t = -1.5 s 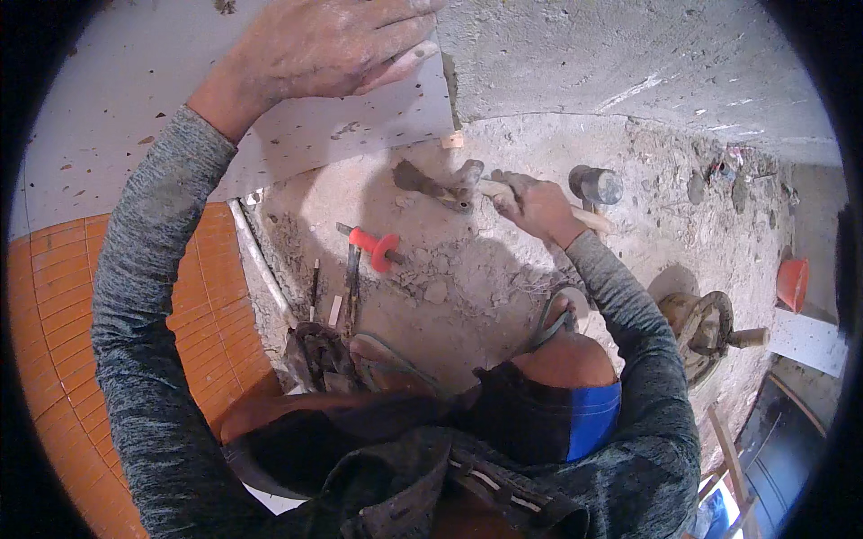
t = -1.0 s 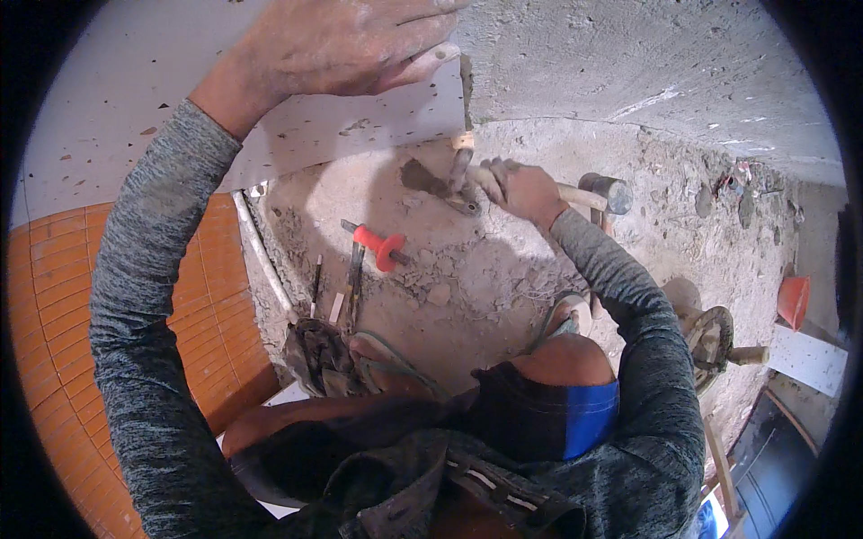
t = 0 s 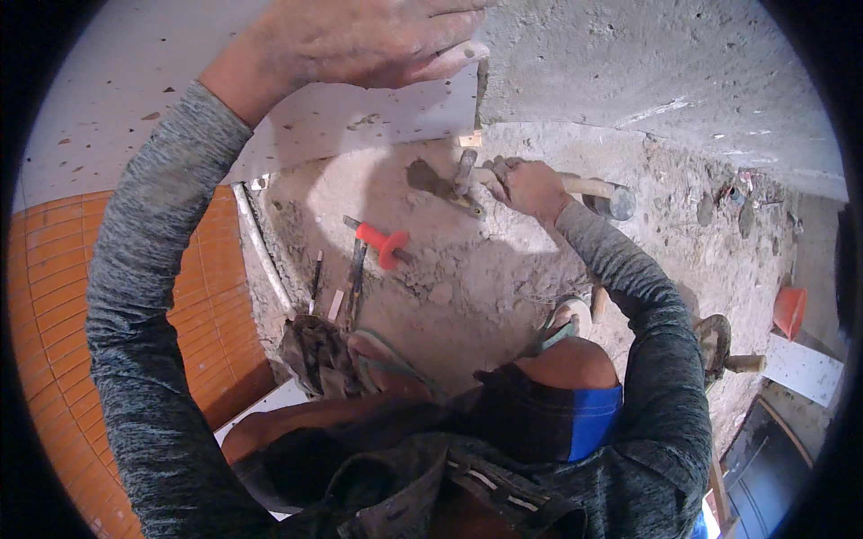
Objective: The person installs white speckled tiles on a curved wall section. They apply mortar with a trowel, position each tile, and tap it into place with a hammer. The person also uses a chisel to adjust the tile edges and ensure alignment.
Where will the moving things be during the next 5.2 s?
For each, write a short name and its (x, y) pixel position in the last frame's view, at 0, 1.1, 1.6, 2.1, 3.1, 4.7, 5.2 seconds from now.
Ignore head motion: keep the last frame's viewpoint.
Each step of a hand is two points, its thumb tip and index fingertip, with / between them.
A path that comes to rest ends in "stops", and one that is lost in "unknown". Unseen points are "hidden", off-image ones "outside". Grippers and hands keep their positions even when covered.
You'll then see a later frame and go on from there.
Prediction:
steel hammer with pale wooden handle: (523, 179) (524, 166) (524, 167) (526, 204) (521, 236) hidden hidden
left hand: (482, 43)/(482, 5) (485, 47)/(485, 9) (485, 48)/(486, 5) (450, 60)/(488, 14) unknown
right hand: (494, 187)/(498, 170) (503, 177)/(508, 162) (497, 180)/(499, 161) (504, 203)/(507, 180) (511, 235)/(522, 223) unknown

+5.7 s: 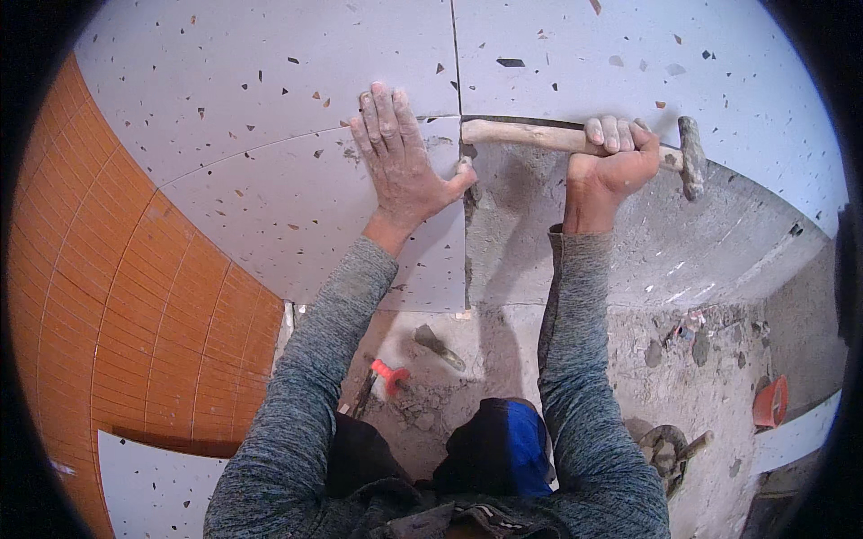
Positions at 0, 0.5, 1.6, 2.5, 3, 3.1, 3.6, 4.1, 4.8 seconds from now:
steel hammer with pale wooden handle: (607, 146) (612, 147) (645, 118) (611, 132) (622, 134) (615, 134) (612, 135) (632, 138) (529, 393)
left hand: (466, 164)/(397, 95) (476, 170)/(410, 97) (390, 134)/(322, 99) (371, 137)/(303, 108) (366, 138)/(298, 109) unknown
right hand: (639, 129)/(637, 147) (656, 135)/(655, 156) (682, 98)/(682, 117) (656, 110)/(655, 121) (657, 113)/(662, 119) (649, 112)/(652, 118) (654, 115)/(653, 130) (662, 111)/(661, 130) (516, 381)/(523, 380)

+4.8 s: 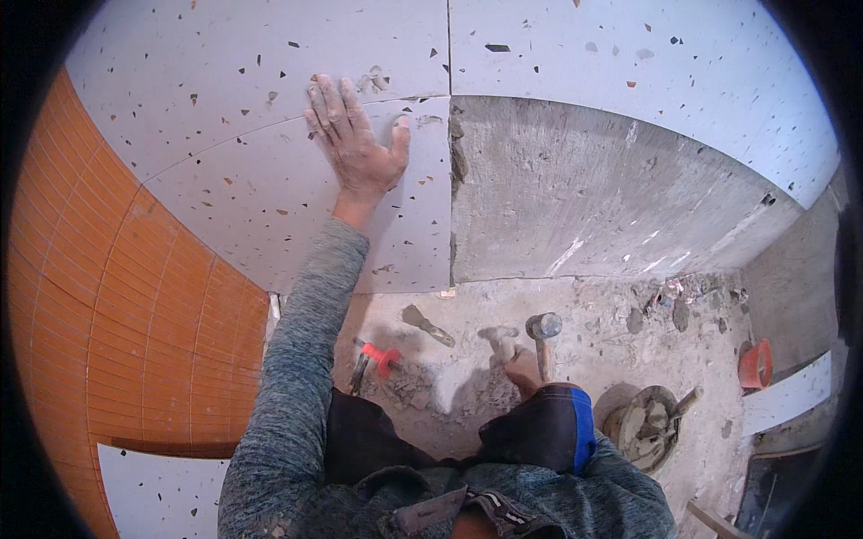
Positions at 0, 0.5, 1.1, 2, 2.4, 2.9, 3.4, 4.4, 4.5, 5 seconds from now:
steel hammer with pale wooden handle: (516, 364) (493, 370) stops
rubber mallet with wooden handle: (543, 346) (542, 347) (544, 302) (516, 232) (491, 211) (458, 214) (480, 225) (515, 230) stops
left hand: (405, 120)/(343, 80) (419, 132)/(367, 89) unknown
right hand: (502, 353)/(509, 352) (545, 361)/(551, 361) (538, 312)/(544, 309) (518, 228)/(522, 236) (483, 209)/(492, 199) (456, 224)/(462, 213) (483, 231)/(486, 220) (520, 234)/(511, 224) (519, 235)/(509, 223) (528, 233)/(515, 217)

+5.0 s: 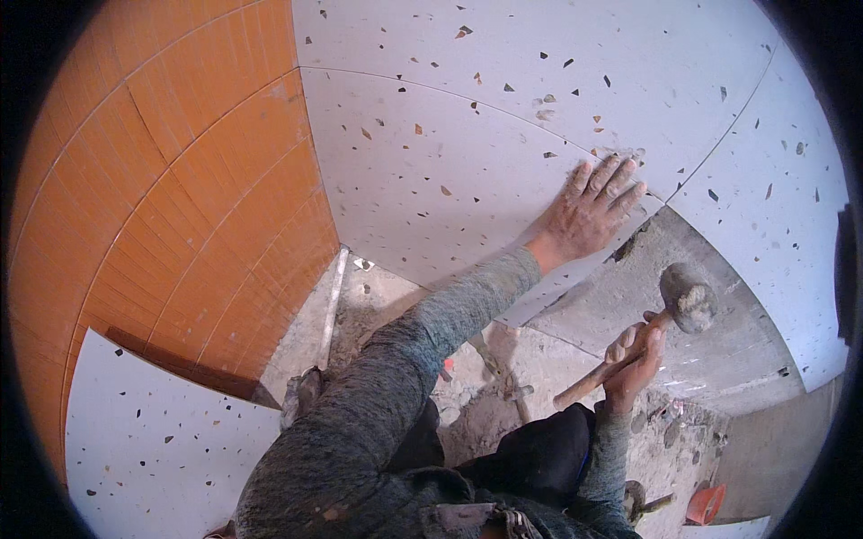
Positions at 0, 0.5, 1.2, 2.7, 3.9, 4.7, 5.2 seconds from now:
rubber mallet with wooden handle: (658, 325) (663, 316) (672, 305) (563, 410) (568, 405) (564, 418) (566, 419)
left hand: (624, 224)/(638, 186) (618, 206)/(624, 162) (616, 199)/(617, 154) (637, 213)/(639, 162) (469, 300)/(477, 300) (487, 326)/(484, 312) (476, 310)/(479, 310)
right hand: (658, 330)/(648, 311) (653, 321)/(643, 309) (665, 310)/(653, 296) (548, 409)/(557, 407) (550, 393)/(548, 394) (564, 415)/(567, 416) (520, 422)/(528, 414)

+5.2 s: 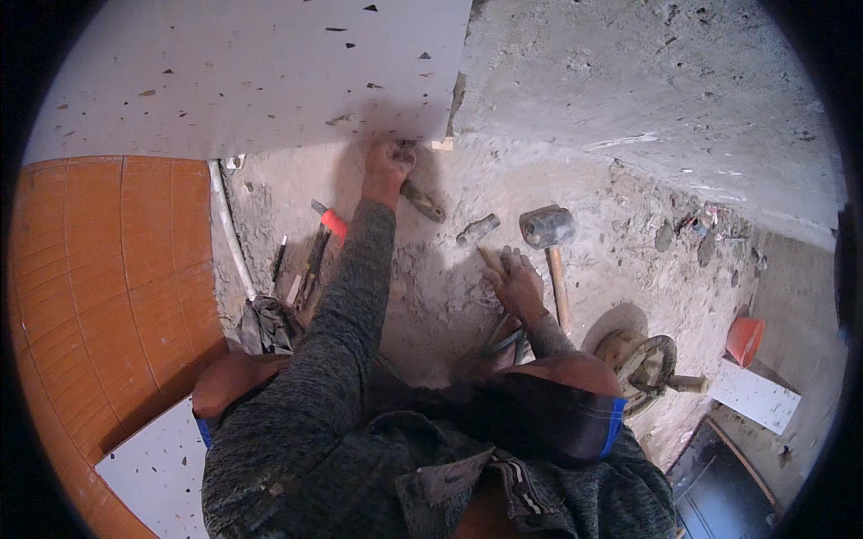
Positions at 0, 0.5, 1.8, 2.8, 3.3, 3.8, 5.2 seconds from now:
steel hammer with pale wooden handle: (499, 269) (509, 203) (492, 177) (492, 188) (498, 178) (722, 189) hidden
left hand: (393, 135)/(399, 132) (416, 147)/(405, 139) (415, 164)/(404, 150) (417, 163)/(410, 148) (409, 152)/(406, 139) (408, 126)/(376, 115) (566, 242)/(588, 222)
right hand: (496, 268)/(506, 252) (492, 208)/(499, 186) (478, 190)/(474, 164) (477, 195)/(485, 179) (481, 190)/(486, 176) (630, 169)/(633, 156) unknown

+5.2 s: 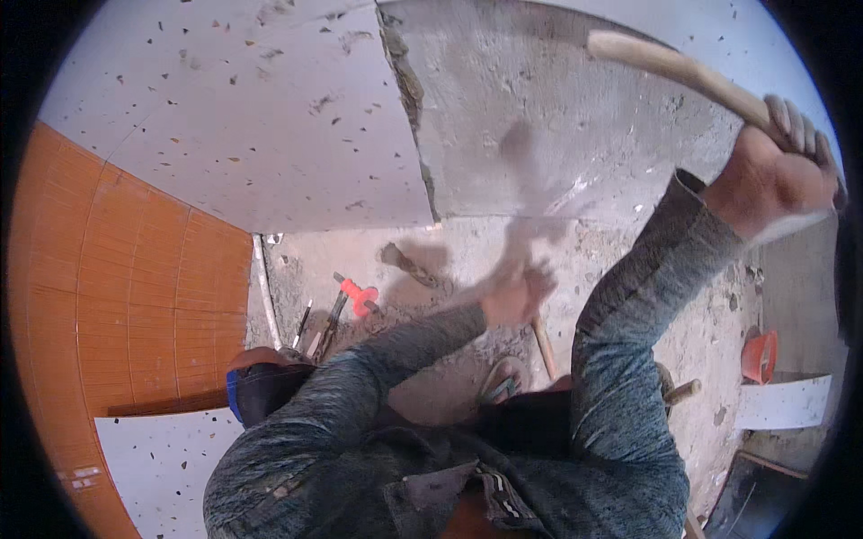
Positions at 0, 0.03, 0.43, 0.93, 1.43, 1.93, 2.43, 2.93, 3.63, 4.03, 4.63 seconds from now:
steel hammer with pale wooden handle: (748, 110) (750, 109) (779, 175) (736, 179) (603, 194) (513, 158) (467, 138) (473, 139) (476, 137) (459, 139) (464, 142)
rubber mallet with wooden handle: (537, 323) (535, 320) (532, 307) (446, 284) (378, 222) (381, 224) (385, 232) (395, 237) (386, 247) (390, 240) (402, 244)
left hand: (526, 279)/(544, 262) (522, 284)/(540, 272) (533, 319)/(540, 313) (480, 268)/(470, 254) (397, 156)/(397, 197) (389, 129)/(414, 168) (388, 130)/(419, 167) (386, 135)/(415, 168) (382, 141)/(415, 167) (385, 130)/(420, 161) (397, 148)/(426, 178)

